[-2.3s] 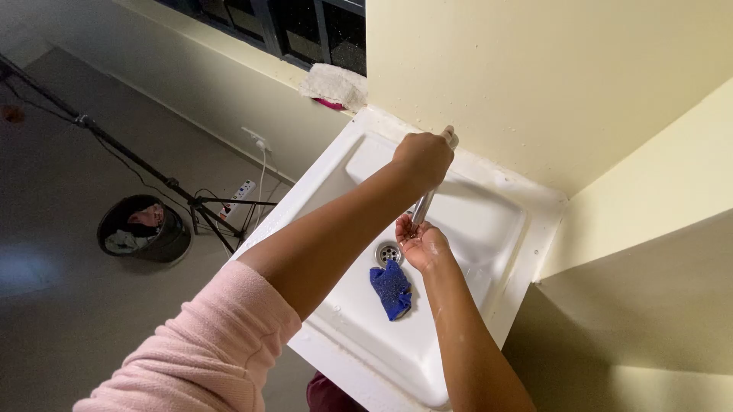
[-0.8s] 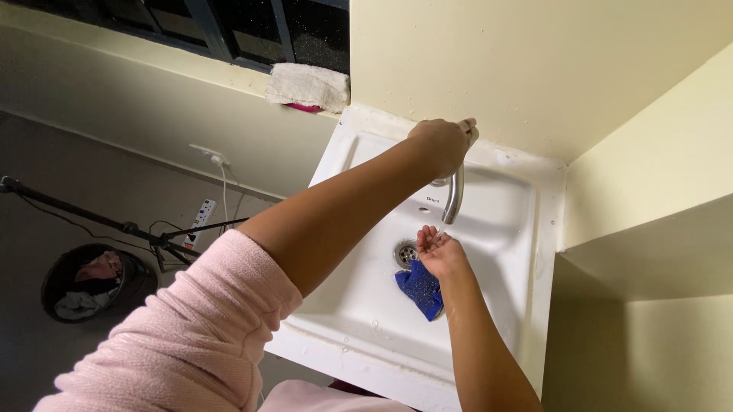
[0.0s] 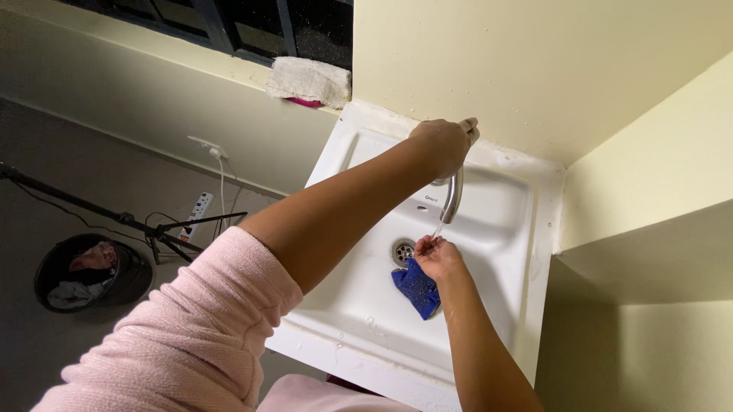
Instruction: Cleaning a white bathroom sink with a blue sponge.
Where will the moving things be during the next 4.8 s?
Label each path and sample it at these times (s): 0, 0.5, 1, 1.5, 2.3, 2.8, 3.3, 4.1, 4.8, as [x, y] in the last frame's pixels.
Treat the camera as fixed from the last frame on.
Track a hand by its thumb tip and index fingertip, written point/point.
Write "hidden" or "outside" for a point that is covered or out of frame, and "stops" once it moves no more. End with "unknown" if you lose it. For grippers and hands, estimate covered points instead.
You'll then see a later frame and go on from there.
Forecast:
blue sponge: [417, 288] [417, 288] [417, 288] [417, 288] [442, 256] [433, 251] [406, 272] [342, 128] [336, 146]
left hand: [431, 164]/[468, 130] [434, 169]/[469, 131] [438, 164]/[469, 134] [441, 164]/[470, 130] [393, 239]/[408, 198] [289, 262]/[276, 238] [301, 256]/[284, 226] [312, 262]/[285, 222] [305, 245]/[284, 222]
right hand: [437, 239]/[429, 238] [434, 209]/[436, 218] [438, 228]/[432, 228] [439, 204]/[444, 205] [460, 240]/[433, 235] [437, 227]/[430, 219] [408, 240]/[406, 254] [339, 141]/[341, 129] [336, 161]/[343, 162]

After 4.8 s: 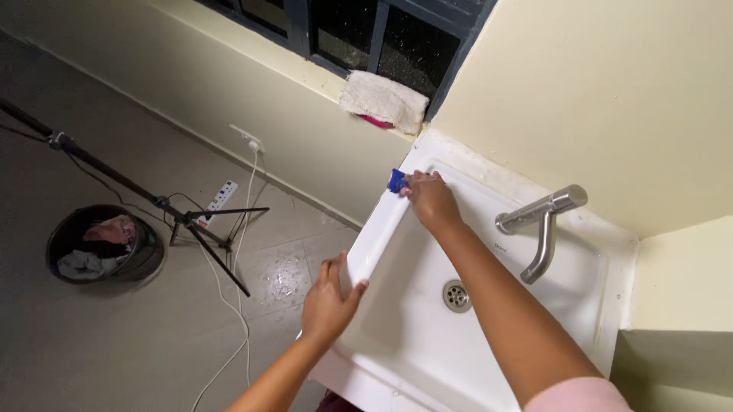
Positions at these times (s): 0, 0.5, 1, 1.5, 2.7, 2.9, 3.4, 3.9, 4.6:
blue sponge: [407, 183] [351, 302] [391, 407] outside [585, 365] [583, 293] [584, 245] [589, 397] outside
left hand: [363, 281]/[340, 251] [279, 340]/[305, 327] [340, 347]/[319, 313] [380, 394]/[336, 315] outside/[360, 335] outside/[362, 351] outside/[362, 350] outside/[370, 342] outside/[375, 341]
right hand: [400, 196]/[403, 196] [347, 309]/[338, 287] [400, 399]/[369, 387] outside [541, 349]/[567, 337] [542, 279]/[576, 271] [546, 242]/[577, 228] [563, 397]/[578, 381] [440, 402]/[456, 403]

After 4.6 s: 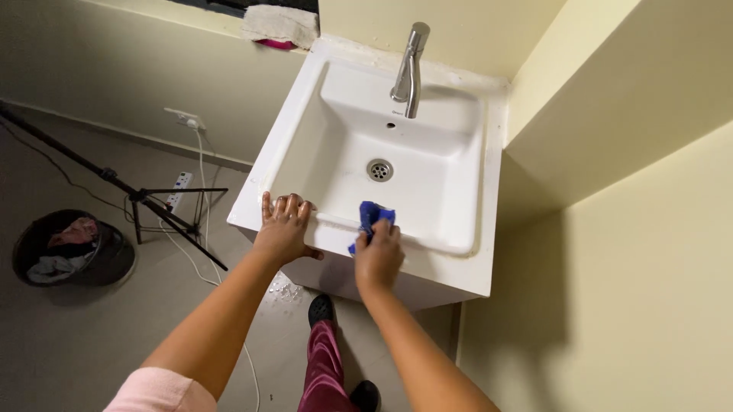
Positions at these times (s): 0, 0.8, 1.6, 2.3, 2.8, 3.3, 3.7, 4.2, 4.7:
blue sponge: [373, 224] [309, 215] [311, 82] [324, 73] [288, 121] [288, 119] [257, 169] [426, 260] [453, 207]
left hand: [323, 266]/[307, 207] [312, 256]/[301, 197] [248, 189]/[245, 187] [251, 190]/[250, 188] [245, 184]/[248, 188] [216, 198]/[247, 197] [203, 192]/[209, 191] [327, 213]/[308, 208] [370, 234]/[346, 230]
right hand: [364, 233]/[376, 229] [312, 246]/[305, 215] [293, 106]/[309, 80] [310, 96]/[324, 70] [276, 146]/[288, 119] [251, 156]/[283, 117] [255, 189]/[257, 166] [447, 274]/[418, 265] [440, 220]/[457, 202]

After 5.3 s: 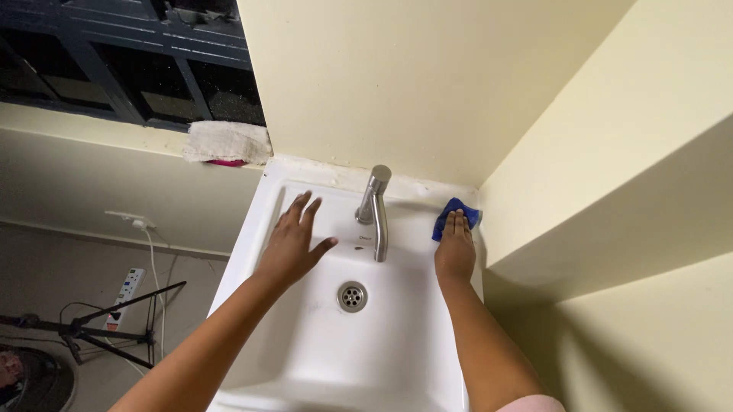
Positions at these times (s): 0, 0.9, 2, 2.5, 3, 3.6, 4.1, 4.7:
blue sponge: [456, 220] [377, 276] stops
left hand: [337, 241]/[316, 198] [407, 157]/[399, 173] [415, 153]/[405, 169] [416, 151]/[404, 169] [393, 191]/[413, 166] [347, 360]/[349, 359] [398, 307]/[393, 307] [412, 206]/[414, 173]
right hand: [454, 235]/[457, 212] [379, 257]/[378, 256] [391, 245]/[387, 246] [378, 259]/[382, 261] [382, 240]/[380, 239] [386, 356]/[401, 377] [428, 275]/[413, 281] [404, 240]/[391, 235]

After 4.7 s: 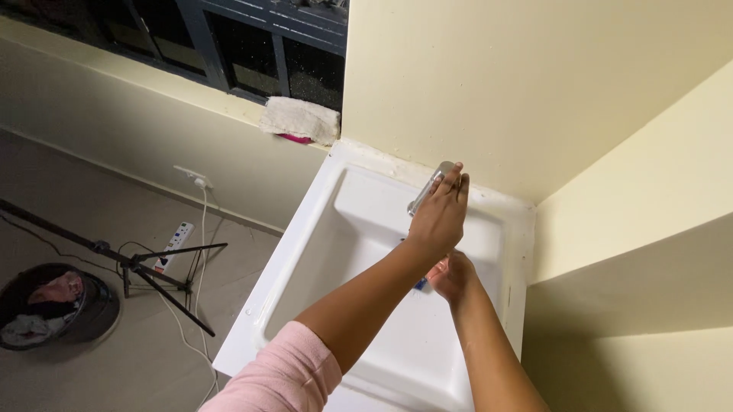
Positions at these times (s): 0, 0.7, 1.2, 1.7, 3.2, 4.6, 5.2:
left hand: [453, 208]/[461, 177] [431, 215]/[448, 190] [429, 220]/[453, 194] [424, 220]/[447, 227] [456, 167]/[451, 180] [459, 156]/[458, 157] [381, 211]/[362, 179]
right hand: [438, 240]/[425, 234] [422, 248]/[418, 245] [420, 259]/[411, 254] [488, 150]/[475, 161] [423, 253]/[423, 252] [455, 260]/[461, 263] [418, 154]/[404, 176]

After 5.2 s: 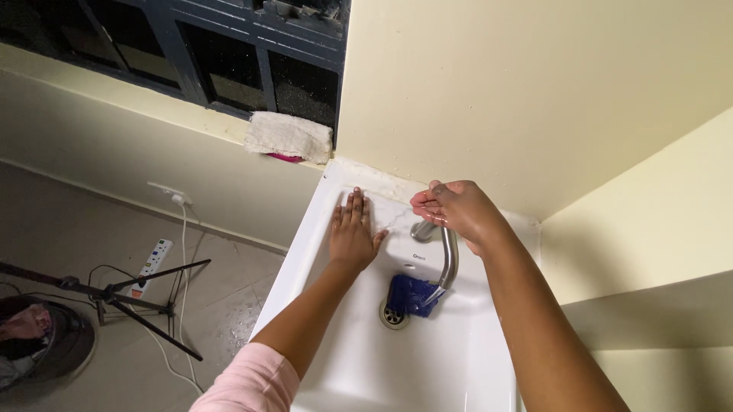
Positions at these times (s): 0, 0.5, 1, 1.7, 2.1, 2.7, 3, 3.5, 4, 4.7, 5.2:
left hand: [386, 233]/[364, 198] [388, 236]/[368, 202] [456, 205]/[451, 168] [485, 190]/[462, 207] [482, 188]/[474, 194] [481, 194]/[481, 181] [481, 196]/[479, 183] [481, 195]/[476, 192] [480, 198]/[467, 200] [490, 191]/[483, 191] [353, 282]/[373, 278]
right hand: [435, 181]/[418, 203] [504, 232]/[481, 242] [442, 270]/[435, 275] [420, 280]/[422, 283] [416, 275]/[418, 276] [417, 286]/[421, 292] [497, 252]/[494, 258] [517, 225]/[504, 233] [427, 289]/[419, 286] [425, 281]/[428, 283] [384, 282]/[374, 304]

